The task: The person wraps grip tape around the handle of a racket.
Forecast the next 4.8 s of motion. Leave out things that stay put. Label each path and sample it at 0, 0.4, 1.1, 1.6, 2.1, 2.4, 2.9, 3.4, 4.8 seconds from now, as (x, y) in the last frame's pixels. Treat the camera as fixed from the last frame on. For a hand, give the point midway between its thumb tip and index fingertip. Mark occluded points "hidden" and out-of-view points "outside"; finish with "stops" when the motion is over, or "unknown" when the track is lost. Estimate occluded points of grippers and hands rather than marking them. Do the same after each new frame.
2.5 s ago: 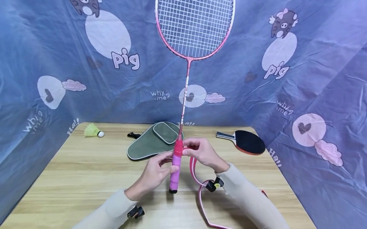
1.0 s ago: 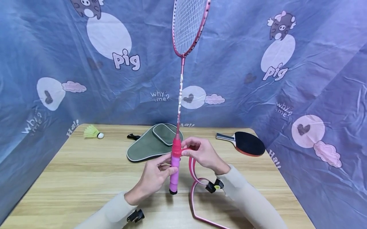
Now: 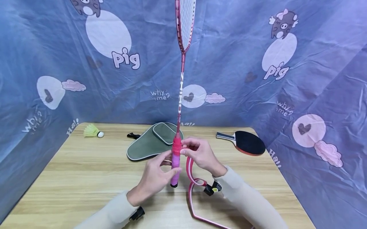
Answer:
pink badminton racket: (181, 90) (185, 93) (178, 91) (182, 97) (180, 93) (189, 95) (180, 92) (182, 92) (179, 92)

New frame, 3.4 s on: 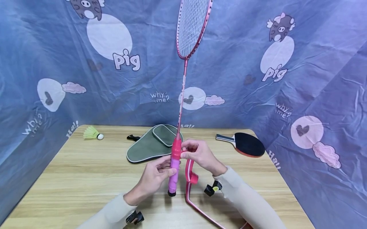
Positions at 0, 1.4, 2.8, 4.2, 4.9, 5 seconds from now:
pink badminton racket: (183, 95) (180, 94) (188, 94) (193, 93) (182, 93) (182, 94)
red grip tape: (190, 179) (188, 177) (197, 174) (201, 177) stops

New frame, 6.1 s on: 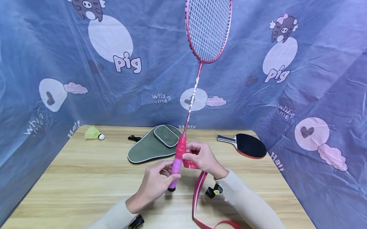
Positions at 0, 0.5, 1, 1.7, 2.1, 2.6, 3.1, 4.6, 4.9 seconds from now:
pink badminton racket: (193, 96) (189, 93) (185, 92) (192, 91) (190, 89) (186, 87) (184, 85) (186, 86) (188, 84)

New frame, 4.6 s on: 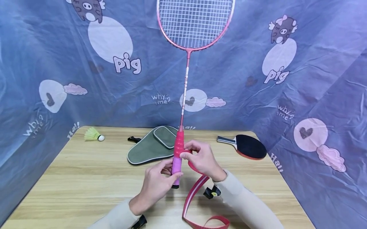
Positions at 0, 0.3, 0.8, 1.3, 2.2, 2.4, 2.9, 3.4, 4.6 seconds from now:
pink badminton racket: (186, 87) (189, 85) (183, 83) (182, 83) (197, 85) (198, 87) (184, 85) (184, 84) (189, 84)
red grip tape: (201, 181) (202, 181) (200, 181) (198, 181) (196, 181) (193, 183) (178, 194) (179, 192) (182, 191)

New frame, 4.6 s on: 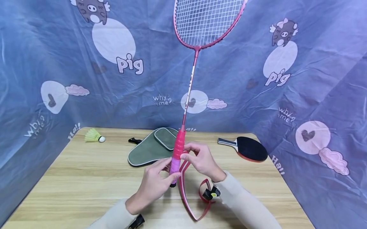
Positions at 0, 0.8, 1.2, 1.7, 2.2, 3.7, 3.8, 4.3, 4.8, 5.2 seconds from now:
pink badminton racket: (190, 86) (182, 84) (182, 84) (188, 87) (187, 82) (182, 84) (181, 84) (180, 84) (187, 87) (189, 85)
left hand: (181, 168) (180, 168) (180, 169) (180, 172) (182, 168) (180, 169) (180, 169) (182, 173) (183, 176) (182, 171)
right hand: (182, 155) (182, 157) (182, 157) (181, 159) (183, 154) (183, 157) (183, 157) (183, 158) (183, 163) (184, 159)

